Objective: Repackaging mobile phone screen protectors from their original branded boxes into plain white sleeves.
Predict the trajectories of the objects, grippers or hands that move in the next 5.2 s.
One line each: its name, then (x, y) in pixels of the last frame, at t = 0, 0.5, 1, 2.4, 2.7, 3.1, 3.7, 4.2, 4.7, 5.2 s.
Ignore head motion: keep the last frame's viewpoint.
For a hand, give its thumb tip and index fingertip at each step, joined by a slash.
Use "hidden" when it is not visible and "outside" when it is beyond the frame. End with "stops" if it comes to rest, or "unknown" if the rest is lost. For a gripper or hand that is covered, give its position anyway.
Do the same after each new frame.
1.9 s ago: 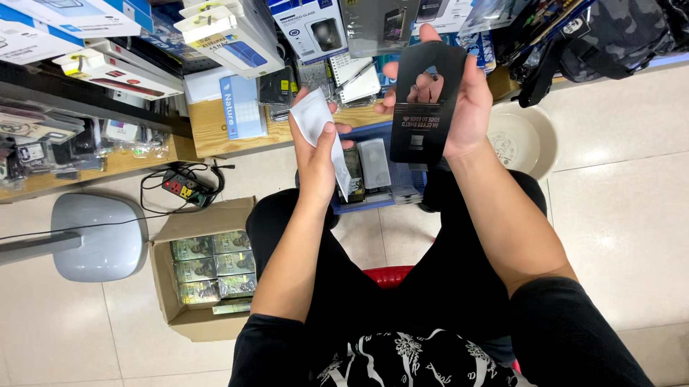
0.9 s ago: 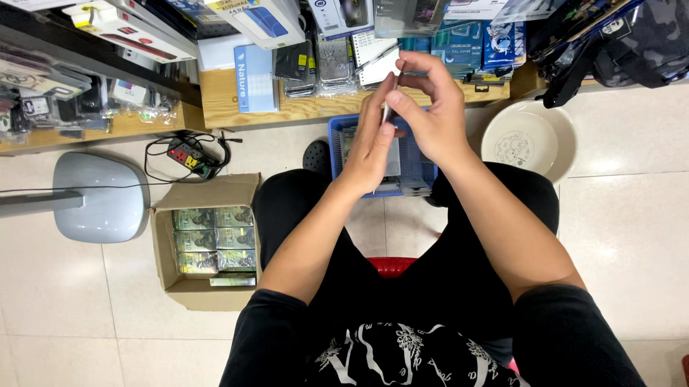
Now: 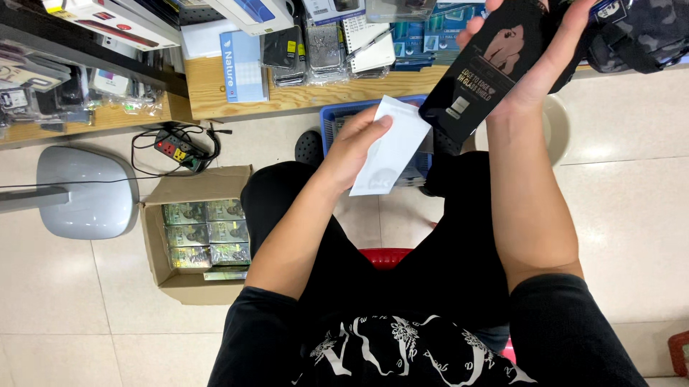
black glass screen protector: (482, 70) (474, 76) (464, 87) (460, 87) (401, 126) (408, 122) (377, 110) (310, 80) (359, 100) (375, 109)
white paper sleeve: (390, 146) (383, 149) (393, 164) (383, 151) (365, 144) (375, 182) (353, 132) (292, 107) (334, 104) (358, 122)
left hand: (387, 120)/(403, 117) (389, 120)/(390, 122) (405, 145)/(404, 145) (382, 109)/(384, 117) (352, 86)/(358, 85) (373, 120)/(401, 105) (350, 104)/(396, 92) (275, 73)/(331, 58) (329, 98)/(376, 86) (349, 103)/(367, 86)
right hand: (582, 7)/(515, 1) (564, 2)/(495, 2) (542, 18)/(468, 20) (531, 11)/(456, 26) (443, 53)/(389, 70) (466, 43)/(408, 61) (415, 99)/(401, 33) (337, 186)/(309, 144) (375, 153)/(345, 100) (370, 149)/(356, 87)

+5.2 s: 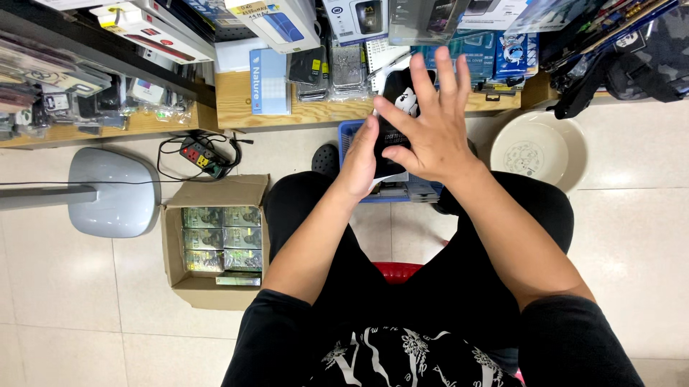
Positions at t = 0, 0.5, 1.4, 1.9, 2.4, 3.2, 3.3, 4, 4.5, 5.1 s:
black glass screen protector: (394, 123) (389, 119) (318, 90) (375, 119) (395, 130) (449, 86) (438, 87) (430, 126) (460, 121) (434, 135)
white paper sleeve: (377, 134) (365, 121) (314, 134) (349, 110) (375, 108) (383, 110) (388, 114) (415, 186) (395, 134) (387, 134)
left hand: (369, 116)/(387, 101) (359, 112)/(408, 108) (284, 85)/(336, 62) (340, 103)/(392, 94) (367, 118)/(407, 113) (372, 108)/(386, 99) (376, 109)/(385, 99) (401, 125)/(436, 123) (386, 111)/(390, 100) (390, 110)/(388, 113)
right hand: (387, 159)/(378, 101) (416, 127)/(416, 60) (368, 176)/(353, 130) (399, 148)/(387, 91) (415, 128)/(410, 64) (485, 49)/(469, 22) (467, 56)/(457, 26) (493, 59)/(433, 44) (506, 43)/(444, 67) (446, 72)/(408, 90)

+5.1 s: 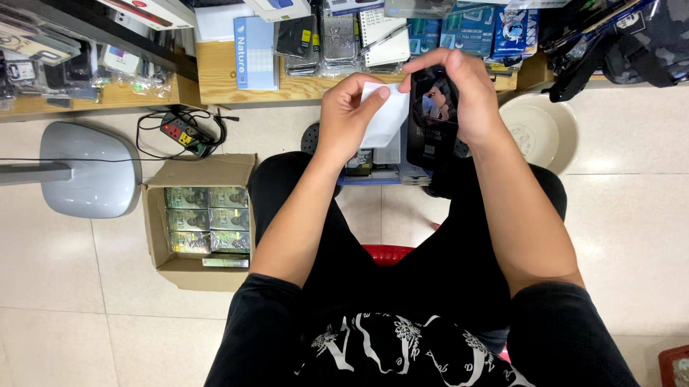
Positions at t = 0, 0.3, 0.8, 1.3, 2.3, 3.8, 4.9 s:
black glass screen protector: (434, 118) (480, 80) (477, 85) (467, 91) (447, 82) hidden hidden
white paper sleeve: (383, 116) (390, 131) (407, 154) (410, 167) (415, 149) (381, 119) (357, 139)
left hand: (387, 90)/(385, 94) (395, 108)/(393, 109) (415, 139)/(414, 135) (425, 146)/(415, 149) (400, 109)/(400, 107) (318, 65)/(309, 53) (351, 73)/(354, 65)
right hand: (450, 50)/(408, 69) (566, 2)/(484, 11) (550, 2)/(471, 15) (533, 15)/(452, 30) (503, 31)/(433, 41) (391, 96)/(393, 98) (373, 151)/(389, 135)

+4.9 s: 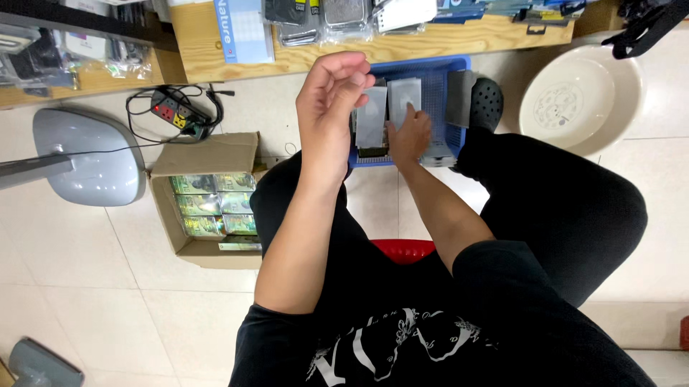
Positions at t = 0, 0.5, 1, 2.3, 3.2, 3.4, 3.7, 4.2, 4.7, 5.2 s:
white paper sleeve: (404, 101) (407, 105) (401, 95) (376, 105) (441, 192) (443, 197) (445, 199) stops
black glass screen protector: hidden hidden hidden hidden (486, 139) (488, 137) (493, 130) (498, 129) (507, 112) (506, 104)
left hand: (360, 76)/(364, 61) (355, 62)/(358, 46) (369, 92)/(380, 42) (370, 107)/(401, 82) (440, 175)/(470, 134) (443, 179)/(476, 157) (446, 183)/(481, 156) (443, 181)/(479, 161) (452, 191)/(486, 164) (456, 193)/(487, 166)
right hand: (388, 123)/(406, 103) (416, 116)/(422, 114) (401, 125)/(394, 91) (389, 147)/(384, 139) (530, 174)/(466, 80) (534, 167)/(476, 69) (538, 154)/(490, 50) (553, 145)/(506, 44) (568, 137)/(515, 15) (578, 113)/outside

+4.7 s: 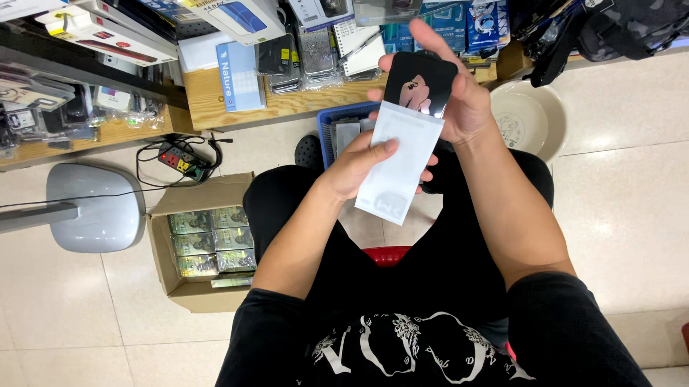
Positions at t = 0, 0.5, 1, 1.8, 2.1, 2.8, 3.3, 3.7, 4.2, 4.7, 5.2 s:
white paper sleeve: (398, 162) (400, 164) (393, 156) (365, 177) (359, 172) (332, 161) (343, 165) (329, 149) (321, 159) (344, 174) (348, 176)
black glass screen protector: (421, 84) (423, 84) (453, 68) (367, 118) (361, 114) (329, 97) (340, 104) (343, 105) (303, 94) (341, 112) (350, 116)
left hand: (396, 146)/(425, 137) (399, 148)/(426, 139) (381, 125)/(424, 129) (339, 108)/(390, 96) (332, 105)/(380, 88) (298, 86)/(347, 75) (310, 95)/(357, 82) (315, 93)/(349, 80) (265, 84)/(315, 62) (309, 98)/(355, 92) (311, 95)/(359, 82)
right hand: (457, 87)/(414, 27) (462, 76)/(420, 20) (520, 18)/outside (421, 50)/(420, 56) (431, 59)/(431, 67) (353, 162)/(334, 110) (366, 145)/(358, 83) (348, 171)/(332, 117) (350, 180)/(326, 136) (367, 156)/(349, 103) (362, 168)/(333, 119)

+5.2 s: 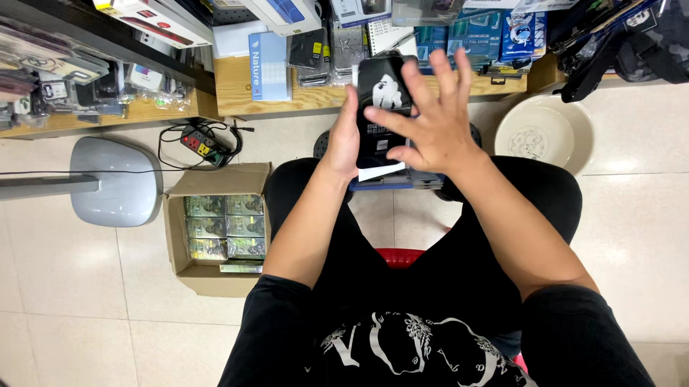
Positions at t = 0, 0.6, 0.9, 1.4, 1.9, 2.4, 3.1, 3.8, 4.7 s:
white paper sleeve: (375, 170) (381, 172) (389, 176) (389, 172) (391, 175) (383, 171) (343, 135) (347, 143) (403, 141)
black glass screen protector: (383, 111) (393, 112) (400, 123) (401, 116) (395, 118) (382, 108) (321, 79) (337, 89) (422, 141)
left hand: (348, 85)/(396, 77) (364, 89)/(398, 76) (377, 100)/(408, 81) (376, 97)/(409, 88) (368, 102)/(419, 97) (351, 82)/(405, 82) (278, 63)/(319, 33) (292, 69)/(307, 38) (413, 122)/(410, 75)
right hand: (391, 163)/(369, 111) (385, 160)/(370, 104) (408, 135)/(398, 71) (402, 142)/(398, 77) (433, 117)/(432, 48) (421, 123)/(408, 60) (384, 158)/(358, 121) (361, 183)/(343, 142) (430, 113)/(405, 71)

